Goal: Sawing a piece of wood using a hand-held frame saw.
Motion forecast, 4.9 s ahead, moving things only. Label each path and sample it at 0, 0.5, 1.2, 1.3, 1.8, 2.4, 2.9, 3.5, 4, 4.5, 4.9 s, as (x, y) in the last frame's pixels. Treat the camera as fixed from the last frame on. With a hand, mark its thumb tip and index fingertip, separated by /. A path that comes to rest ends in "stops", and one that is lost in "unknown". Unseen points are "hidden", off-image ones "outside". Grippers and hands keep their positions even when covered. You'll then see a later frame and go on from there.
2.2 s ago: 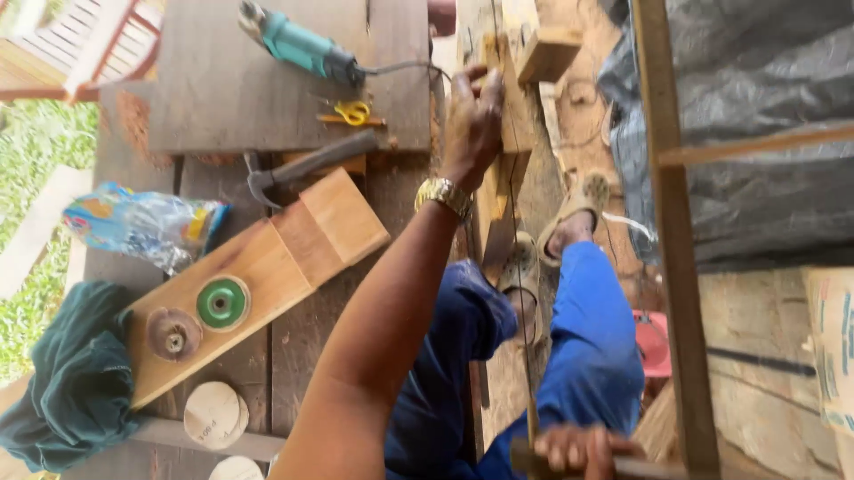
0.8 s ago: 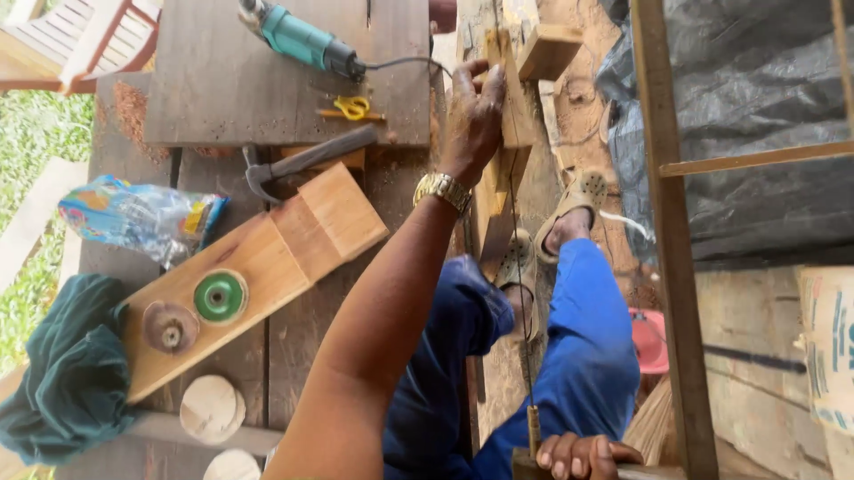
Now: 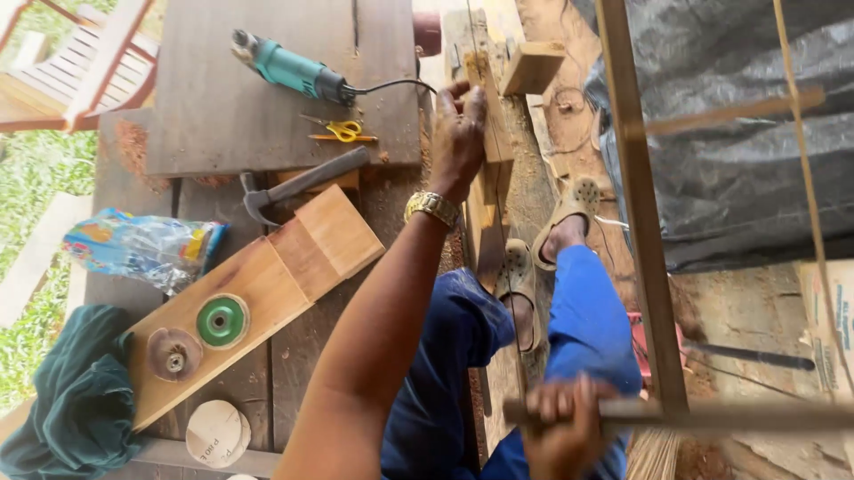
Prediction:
wooden frame saw: (630, 131) (638, 160) (634, 143) (643, 175) (630, 97) (624, 66) (625, 101) (640, 163) (620, 87) (618, 55) (643, 179)
right hand: (588, 378)/(590, 389) (608, 433)/(609, 440) (604, 426)/(608, 429) (602, 444)/(609, 447) (590, 360)/(597, 368) (581, 299)/(587, 310) (581, 362)/(587, 369) (595, 424)/(598, 429) (588, 354)/(591, 362) (578, 290)/(576, 304) (598, 437)/(598, 443)

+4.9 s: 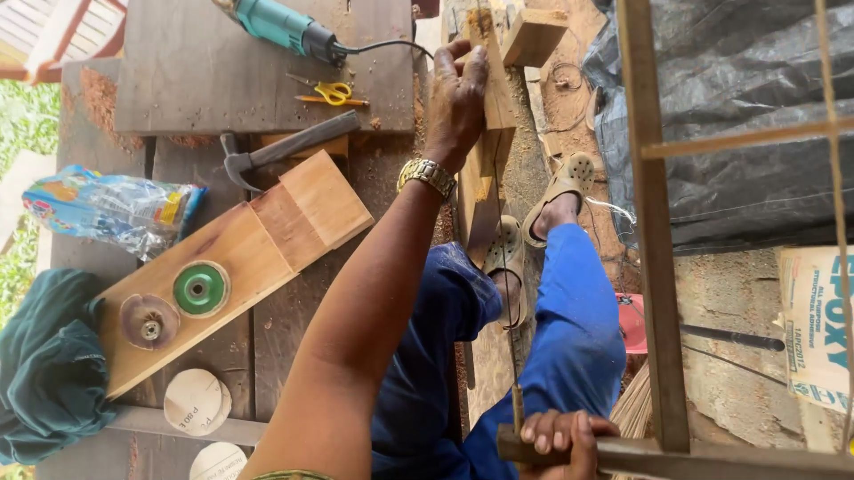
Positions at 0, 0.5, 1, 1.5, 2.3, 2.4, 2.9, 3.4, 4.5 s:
wooden frame saw: (647, 152) (636, 38) (635, 13) (647, 156) (639, 119) (632, 23) (654, 107) (646, 37) (646, 66)
right hand: (584, 407)/(585, 413) (585, 305)/(581, 319) (571, 260)/(561, 284) (580, 404)/(582, 412) (575, 363)/(570, 377) (571, 294)/(563, 314) (611, 400)/(596, 415) (596, 306)/(595, 319) (574, 276)/(583, 281)

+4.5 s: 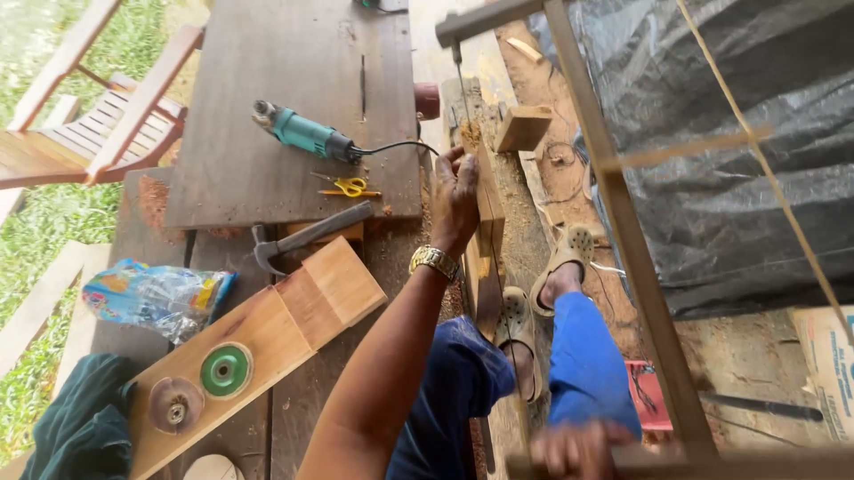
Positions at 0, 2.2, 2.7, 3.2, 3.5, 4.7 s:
wooden frame saw: (607, 165) hidden hidden (567, 252) (570, 302) (701, 378)
left hand: (465, 156)/(461, 149) (452, 167)/(462, 169) (468, 181)/(469, 168) (448, 332)/(445, 309) (446, 346)/(443, 321) (452, 219)/(448, 153)

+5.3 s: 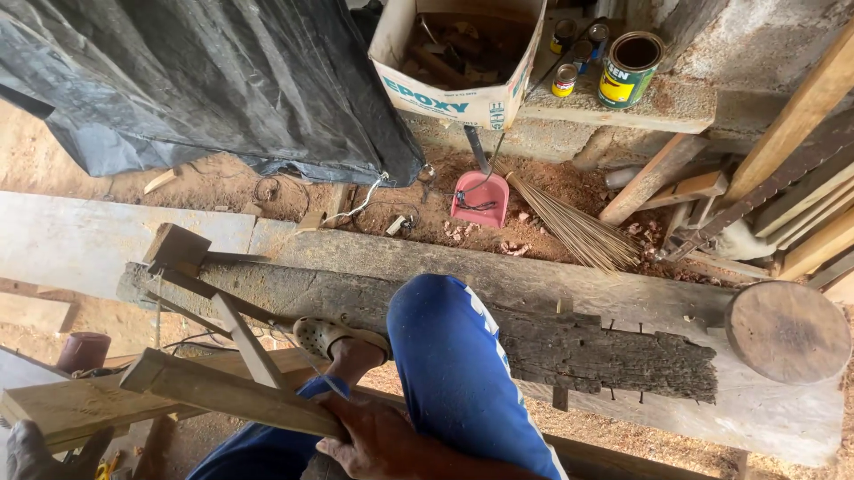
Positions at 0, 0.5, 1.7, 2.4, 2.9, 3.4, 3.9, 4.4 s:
wooden frame saw: (240, 336) (223, 321) outside outside outside (24, 360) outside (65, 318)
left hand: (102, 425)/(54, 427) (72, 439)/(37, 402) (132, 420)/(15, 421) (132, 425)/(23, 417) (138, 415)/(30, 414) (127, 427)/(12, 426) (129, 425)/(5, 427) (131, 426)/(15, 424)
right hand: (317, 449)/(312, 406) (332, 420)/(343, 407) outside outside (193, 478)/outside (277, 449)/(290, 463) (145, 438)/(179, 453) (296, 398)/(314, 418)

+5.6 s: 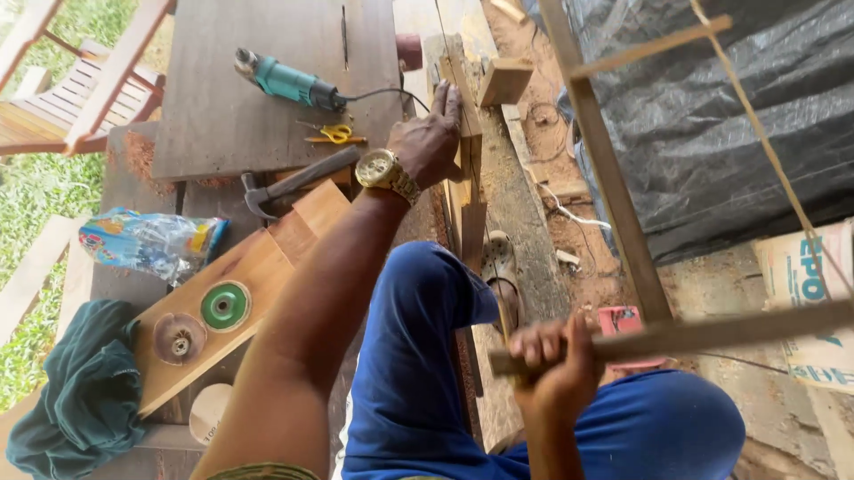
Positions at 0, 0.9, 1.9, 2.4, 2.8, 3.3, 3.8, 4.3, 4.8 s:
wooden frame saw: (576, 80) (594, 140) (579, 93) (592, 134) (564, 41) (599, 158) (573, 75) (567, 49) (603, 171)
left hand: (463, 183)/(449, 88) (463, 186)/(449, 88) (438, 152)/(447, 82) (434, 159)/(448, 90) (434, 138)/(448, 76) (435, 141)/(449, 81) (435, 135)/(450, 87) (431, 135)/(447, 80) (435, 150)/(451, 83)
right hand: (584, 321)/(566, 349) (592, 392)/(578, 418) (572, 322)/(556, 343) (589, 387)/(577, 405) (552, 234)/(538, 257) (587, 393)/(575, 408) (571, 309)/(557, 336) (549, 248)/(537, 272) (588, 408)/(579, 421)

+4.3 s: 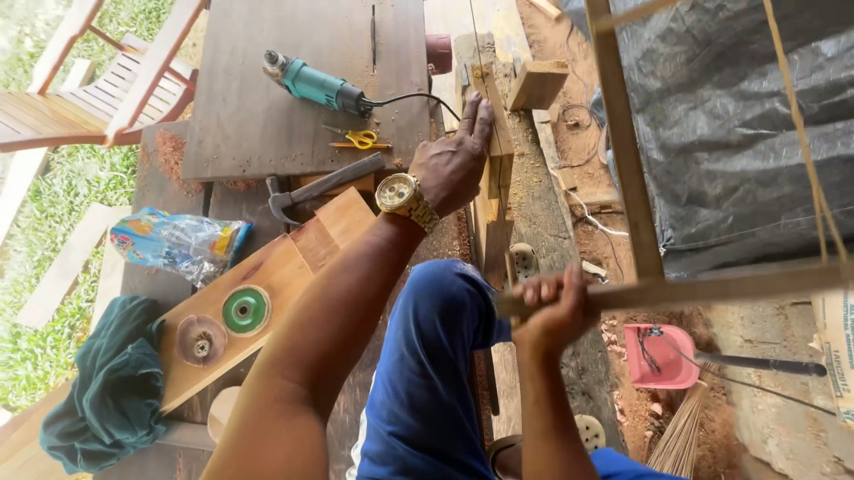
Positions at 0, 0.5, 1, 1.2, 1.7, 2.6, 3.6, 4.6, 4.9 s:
wooden frame saw: (612, 67) (642, 193) (617, 101) (640, 195) (616, 100) (626, 142) (627, 163) (615, 87) (630, 169)
left hand: (461, 149)/(481, 94) (464, 164)/(485, 97) (462, 159)/(486, 101) (466, 176)/(485, 102) (463, 171)/(484, 99) (460, 160)/(481, 100) (459, 164)/(481, 98) (455, 169)/(477, 98) (463, 184)/(481, 99)
right hand: (580, 275)/(565, 299) (612, 444)/(601, 457) (600, 345)/(583, 369) (611, 449)/(599, 462) (593, 309)/(577, 332) (605, 405)/(589, 425) (596, 396)/(584, 412) (583, 287)/(569, 307) (601, 425)/(590, 444)

